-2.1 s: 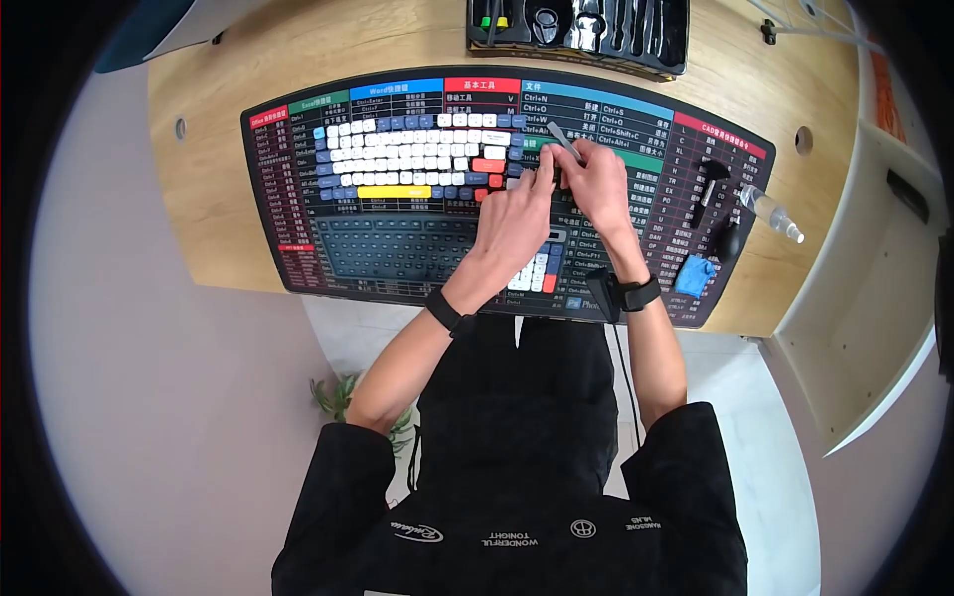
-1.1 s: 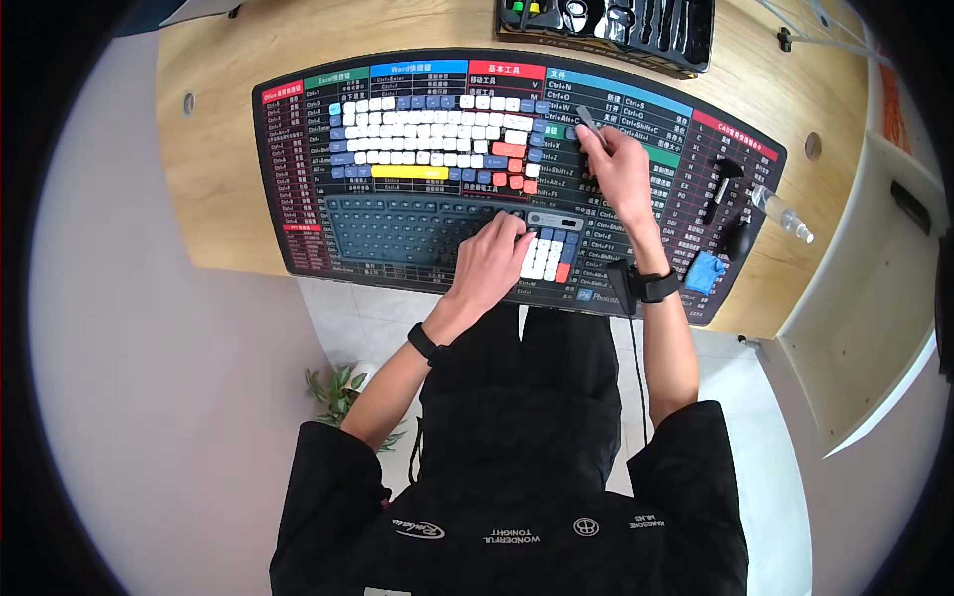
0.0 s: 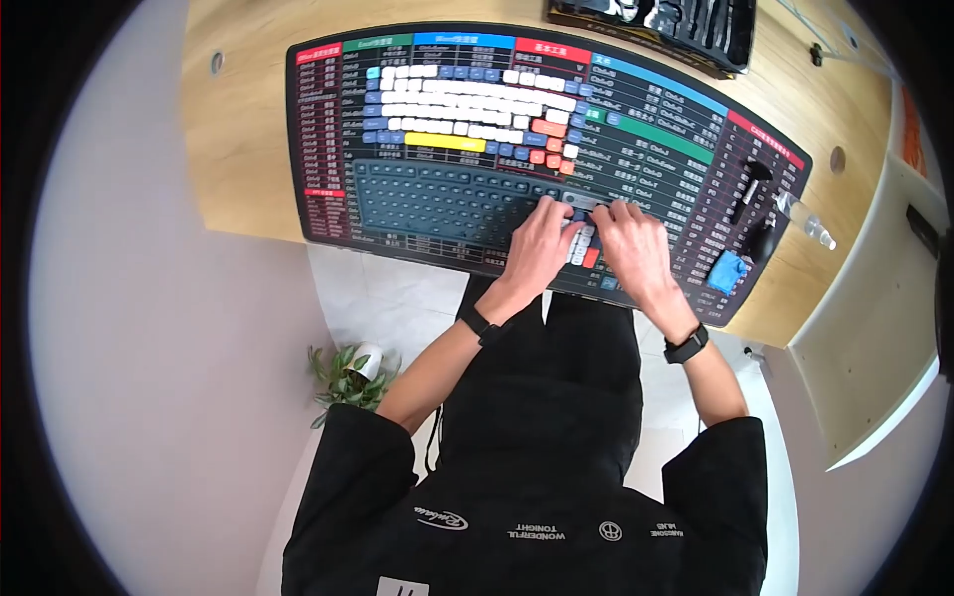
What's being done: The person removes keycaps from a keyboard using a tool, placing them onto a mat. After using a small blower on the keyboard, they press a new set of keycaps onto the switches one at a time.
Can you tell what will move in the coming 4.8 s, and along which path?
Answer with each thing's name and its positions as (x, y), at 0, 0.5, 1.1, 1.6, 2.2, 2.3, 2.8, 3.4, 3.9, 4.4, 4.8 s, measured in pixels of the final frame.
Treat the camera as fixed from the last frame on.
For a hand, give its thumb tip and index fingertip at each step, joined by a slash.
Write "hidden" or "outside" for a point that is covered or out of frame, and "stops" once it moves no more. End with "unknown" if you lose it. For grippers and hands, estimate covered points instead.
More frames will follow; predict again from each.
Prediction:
gray metal prying tool: hidden hidden hidden hidden hidden hidden (626, 187) (650, 128) (636, 116) (632, 113) hidden
blue keycap: (581, 215) (581, 215) (581, 215) (581, 215) (599, 207) (603, 205) (619, 197) (626, 156) (629, 124) stops
left hand: (577, 224)/(566, 213) (579, 226)/(567, 209) (579, 226)/(566, 210) (579, 225)/(567, 212) (578, 223)/(569, 213) (577, 223)/(569, 210) (611, 199)/(610, 191) (561, 219)/(560, 211) (566, 228)/(564, 218) (566, 228)/(565, 219) (586, 233)/(576, 218)
right hand: (608, 230)/(608, 223) (593, 207)/(608, 214) (591, 206)/(607, 206) (600, 213)/(608, 217) (597, 207)/(618, 211) (601, 208)/(624, 211) (622, 196)/(627, 207) (647, 131)/(653, 143) (633, 123)/(641, 144) (632, 120)/(638, 139) (645, 207)/(652, 215)

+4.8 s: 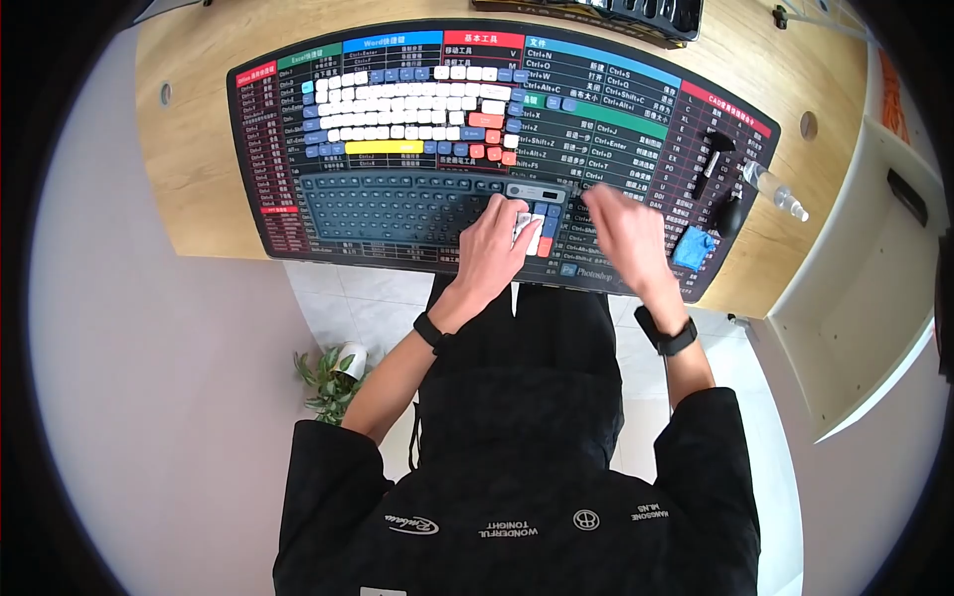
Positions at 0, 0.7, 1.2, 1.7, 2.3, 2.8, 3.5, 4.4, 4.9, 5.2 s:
gray metal prying tool: hidden hidden hidden (571, 183) (605, 107) (598, 105) (576, 211) (565, 203) (591, 182) (606, 139)
blue keycap: (540, 207) (540, 207) (540, 207) (558, 188) (594, 110) (584, 107) stops
blue keycap: (553, 210) (553, 210) (553, 210) (553, 210) (553, 210) (553, 210) (553, 210) (553, 210) (565, 189) (573, 170)
left hand: (534, 224)/(523, 210) (543, 216)/(529, 205) (543, 217)/(531, 204) (553, 195)/(544, 187) (541, 174)/(544, 162) (531, 217)/(529, 206) (555, 224)/(540, 210) (554, 218)/(543, 208) (563, 196)/(554, 191) (581, 161)/(582, 148)
right hand: (592, 192)/(601, 199) (566, 210)/(568, 206) (555, 199)/(570, 199) (564, 193)/(577, 190) (600, 111)/(599, 126) (591, 108)/(597, 130) (589, 211)/(604, 220) (572, 201)/(585, 205) (584, 189)/(591, 191) (607, 149)/(607, 161)

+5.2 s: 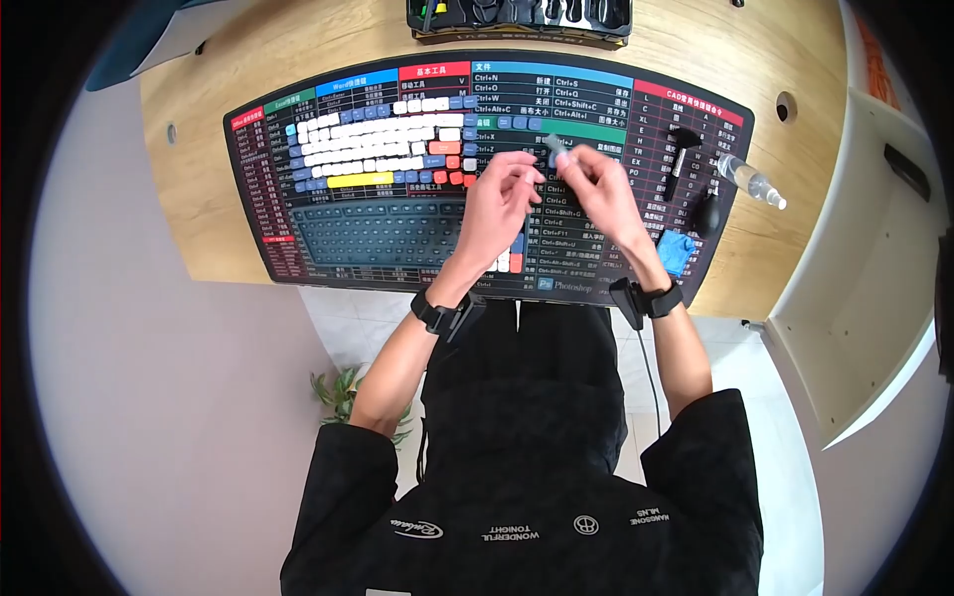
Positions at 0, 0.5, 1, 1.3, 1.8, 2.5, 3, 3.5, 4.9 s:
gray metal prying tool: (559, 150) (562, 119) (558, 118) (564, 114) (556, 115) hidden hidden hidden (511, 141)
blue keycap: (529, 185) (540, 155) (550, 126) stops
white keycap: hidden (478, 235) (478, 235) (478, 235) (478, 235) (478, 235) (478, 235) (478, 235) (502, 142)
left hand: (531, 176)/(532, 163) (474, 239)/(467, 227) (474, 243)/(464, 231) (474, 244)/(465, 231) (476, 244)/(465, 232) (477, 246)/(468, 230) (478, 245)/(466, 226) (478, 245)/(467, 233) (489, 177)/(502, 144)
right hand: (558, 161)/(563, 173) (559, 126)/(570, 141) (554, 127)/(568, 137) (557, 126)/(573, 136) (553, 122)/(565, 121) (520, 241)/(533, 243) (507, 245)/(504, 235) (483, 226)/(509, 230) (508, 147)/(519, 158)

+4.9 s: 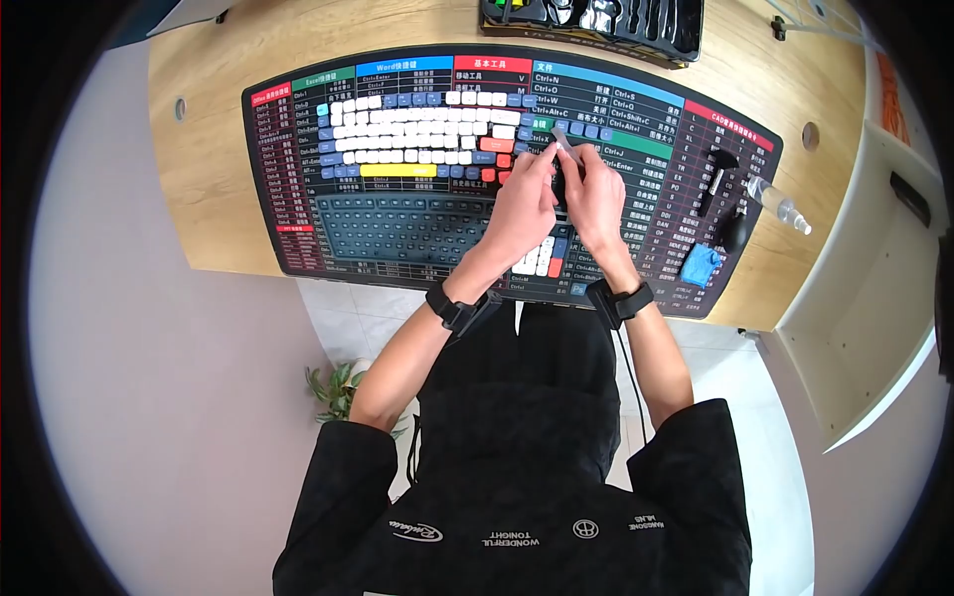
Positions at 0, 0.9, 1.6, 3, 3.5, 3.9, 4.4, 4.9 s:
gray metal prying tool: (566, 146) hidden hidden (589, 156) (585, 149) (584, 147) (581, 144) hidden
white keycap: (534, 239) (534, 239) (534, 239) (579, 159) (573, 152) (573, 150) stops
left hand: (542, 180)/(556, 148) (522, 244)/(518, 229) (534, 249)/(519, 234) (540, 228)/(535, 198) (530, 228)/(529, 199) (525, 232)/(523, 208) (516, 240)/(515, 221) (530, 259)/(519, 237)
right hand: (564, 152)/(571, 163) (589, 228)/(599, 236) (556, 238)/(569, 244) (583, 166)/(589, 175) (582, 156)/(590, 167) (579, 157)/(586, 167) (573, 147)/(582, 165) (596, 215)/(600, 222)

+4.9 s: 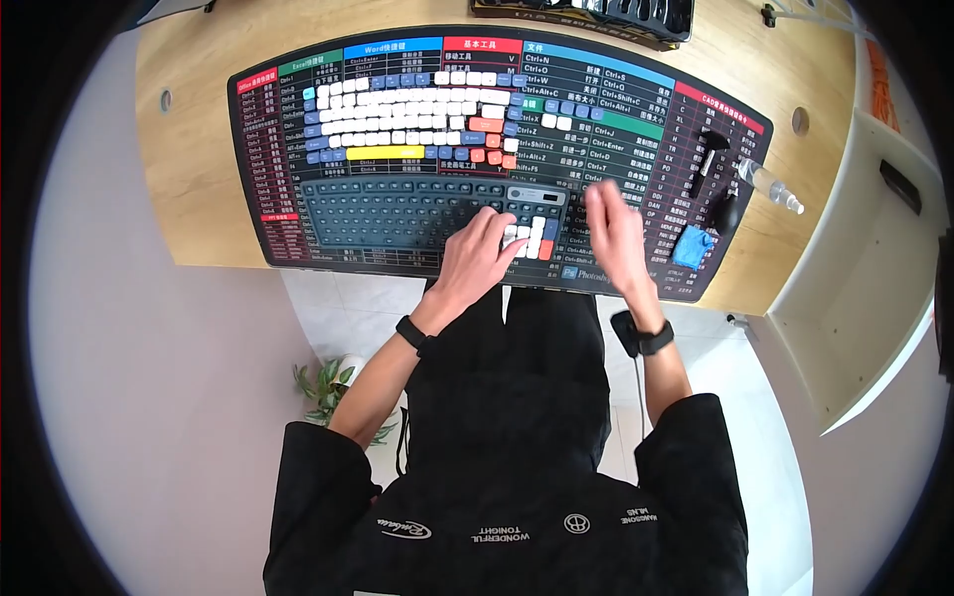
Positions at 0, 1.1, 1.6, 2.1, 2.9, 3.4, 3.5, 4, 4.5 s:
gray metal prying tool: hidden (542, 212) (571, 195) (598, 148) (608, 154) (598, 135) (598, 131) (604, 155) hidden
white keycap: (538, 222) hidden (566, 206) (590, 151) (585, 143) (580, 129) stops
left hand: (521, 240)/(510, 218) (537, 232)/(528, 223) (561, 204)/(551, 204) (530, 201)/(531, 201) (499, 220)/(503, 218) (494, 222)/(497, 218) (493, 223)/(496, 220) (497, 234)/(492, 231) (512, 239)/(491, 235)
right hand: (588, 194)/(591, 202) (549, 211)/(573, 222) (568, 201)/(575, 206) (595, 153)/(594, 166) (597, 148)/(601, 166) (583, 132)/(586, 154) (584, 130)/(586, 153) (588, 156)/(597, 181) (538, 230)/(546, 227)

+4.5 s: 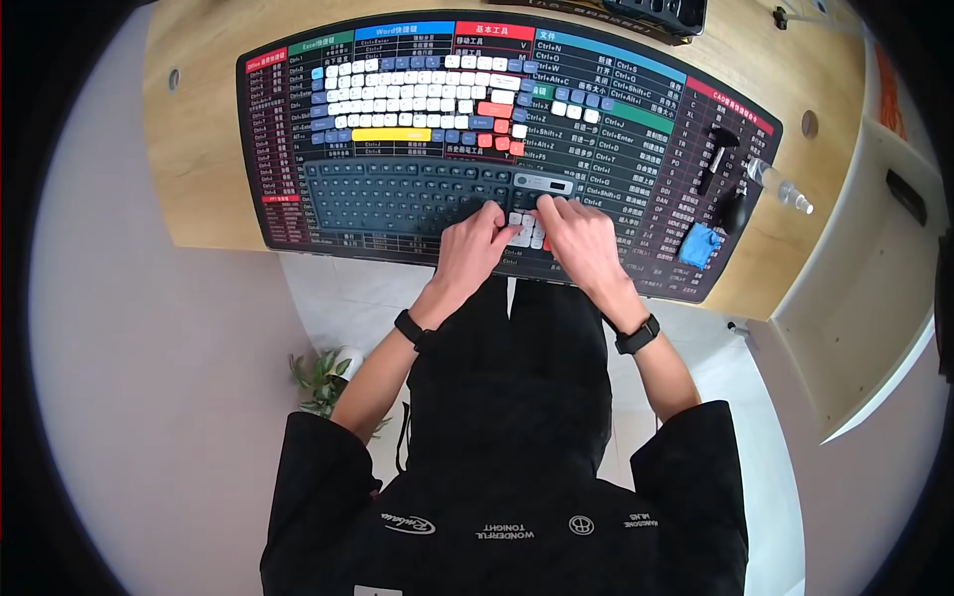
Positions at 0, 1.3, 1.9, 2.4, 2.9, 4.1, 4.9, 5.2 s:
gray metal prying tool: hidden (536, 191) (565, 137) (587, 144) (574, 130) hidden hidden (544, 209)
white keycap: (516, 218) hidden (557, 140) (557, 134) (557, 128) stops
left hand: (517, 228)/(495, 223) (526, 202)/(518, 200) (523, 163)/(530, 148) (514, 174)/(518, 163) (508, 175)/(513, 164) (523, 235)/(502, 225) (529, 231)/(514, 215) (531, 229)/(524, 213)
right hand: (544, 219)/(552, 216) (529, 198)/(545, 200) (557, 141)/(563, 149) (568, 141)/(586, 164) (559, 131)/(570, 148) (564, 223)/(577, 227) (537, 210)/(557, 210) (549, 206)/(569, 211)

